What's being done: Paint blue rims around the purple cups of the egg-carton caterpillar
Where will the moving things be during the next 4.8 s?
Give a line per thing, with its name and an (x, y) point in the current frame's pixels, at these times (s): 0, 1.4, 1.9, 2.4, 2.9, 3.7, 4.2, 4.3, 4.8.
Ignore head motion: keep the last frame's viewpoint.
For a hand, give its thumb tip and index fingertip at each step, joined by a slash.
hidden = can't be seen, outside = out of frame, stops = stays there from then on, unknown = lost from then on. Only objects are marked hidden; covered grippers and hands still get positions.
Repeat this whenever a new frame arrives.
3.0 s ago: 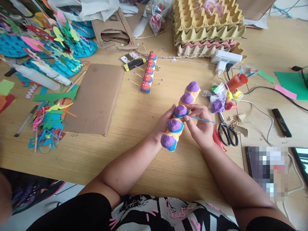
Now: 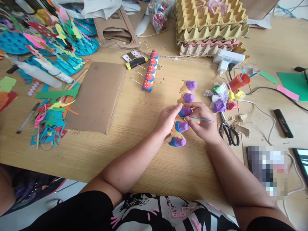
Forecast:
thin blue craft tool: (201, 119) (204, 113) (204, 114) (203, 113) (203, 113) (202, 113) (201, 113) (201, 113) (207, 112)
left hand: (184, 99)/(187, 110) (188, 105)/(184, 117) (188, 106)/(185, 117) (189, 107)/(184, 119) (189, 106)/(185, 118) (188, 105)/(186, 116) (188, 105)/(185, 117) (189, 105)/(184, 118) (179, 95)/(181, 110)
right hand: (184, 118)/(189, 120) (188, 113)/(194, 113) (188, 114)/(192, 115) (187, 112)/(192, 114) (189, 112)/(193, 114) (189, 111)/(193, 115) (186, 113)/(191, 116) (185, 114)/(192, 116) (204, 103)/(196, 109)

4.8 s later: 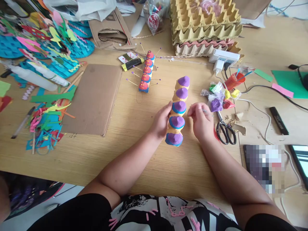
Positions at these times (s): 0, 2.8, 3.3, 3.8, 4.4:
purple and blue egg-carton strip: (179, 110) (191, 112) (191, 113) stops
thin blue craft tool: (203, 112) (208, 119) hidden hidden (208, 117)
left hand: (175, 95)/(177, 110) (188, 110)/(186, 113) (191, 116)/(185, 102) (193, 119)/(189, 105) (191, 117)/(188, 105)
right hand: (199, 103)/(192, 109) (196, 114)/(192, 116) (199, 112)/(189, 114) unknown

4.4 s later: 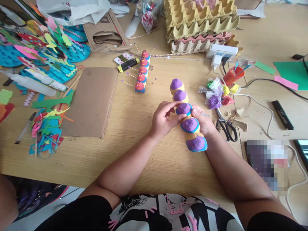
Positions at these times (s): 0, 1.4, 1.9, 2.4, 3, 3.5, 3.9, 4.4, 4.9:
purple and blue egg-carton strip: (184, 112) (184, 112) (184, 107) (177, 109) (177, 111) (178, 112) (178, 111) (178, 111) (182, 109)
thin blue craft tool: (204, 115) hidden (204, 115) (194, 110) (194, 111) (194, 112) (195, 111) (195, 110) (199, 111)
left hand: (187, 115)/(183, 103) (188, 116)/(182, 103) (176, 102)/(179, 110) (174, 101)/(174, 110) (175, 102)/(176, 111) (177, 102)/(176, 111) (176, 102)/(176, 111) (173, 103)/(178, 108) (178, 105)/(177, 112)

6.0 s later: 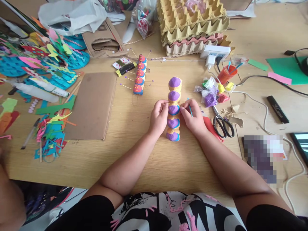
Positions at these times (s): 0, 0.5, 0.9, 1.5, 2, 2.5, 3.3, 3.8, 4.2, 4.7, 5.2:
purple and blue egg-carton strip: (174, 110) (174, 116) stops
thin blue craft tool: (191, 111) (183, 116) (191, 108) (198, 113) (199, 116) (195, 119) (196, 119) (196, 119) (192, 122) (189, 123) (177, 148)
small bag of blue clay: hidden (196, 109) (189, 109) (191, 110) (187, 116) (184, 117) (184, 116) (185, 118) (182, 119) (181, 116) (184, 113)
left hand: (168, 101)/(169, 103) (167, 103)/(170, 111) (152, 99)/(157, 98) (155, 100)/(159, 99) (176, 115)/(176, 111) (178, 120)/(176, 113) (177, 118)/(174, 115) (176, 119)/(175, 116) (172, 115)/(174, 117) (175, 118)/(175, 120) (176, 118)/(175, 119)
right hand: (180, 108)/(185, 109) (181, 116)/(181, 113) (189, 110)/(188, 106) (182, 112)/(195, 110) (181, 119)/(188, 123) (181, 120)/(188, 123) (182, 121)/(191, 121) (182, 122)/(192, 122) (176, 123)/(186, 125) (173, 125)/(182, 126) (164, 151)/(170, 150)

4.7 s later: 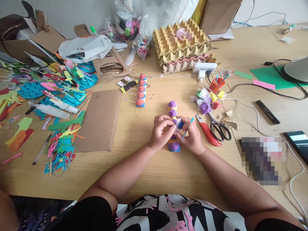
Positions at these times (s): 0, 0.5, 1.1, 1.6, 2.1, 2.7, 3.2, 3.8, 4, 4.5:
thin blue craft tool: (187, 130) (179, 153) (196, 133) (189, 132) (189, 131) (188, 132) stops
small bag of blue clay: (180, 124) (182, 120) (181, 119) (179, 121) (178, 121) (178, 120) (179, 118) stops
left hand: (175, 125)/(174, 127) (175, 125)/(174, 126) (175, 125)/(174, 125) (180, 130)/(179, 130) (180, 130)/(179, 131) (179, 129)/(179, 131) (178, 128)/(178, 130) (177, 127)/(177, 128) (177, 127)/(177, 128) (175, 124)/(174, 125)
right hand: (173, 132)/(182, 132) (167, 157)/(173, 156) (180, 133)/(184, 133) (178, 129)/(182, 133) (180, 130)/(181, 133) (180, 130)/(181, 133) (180, 128)/(179, 132) stops

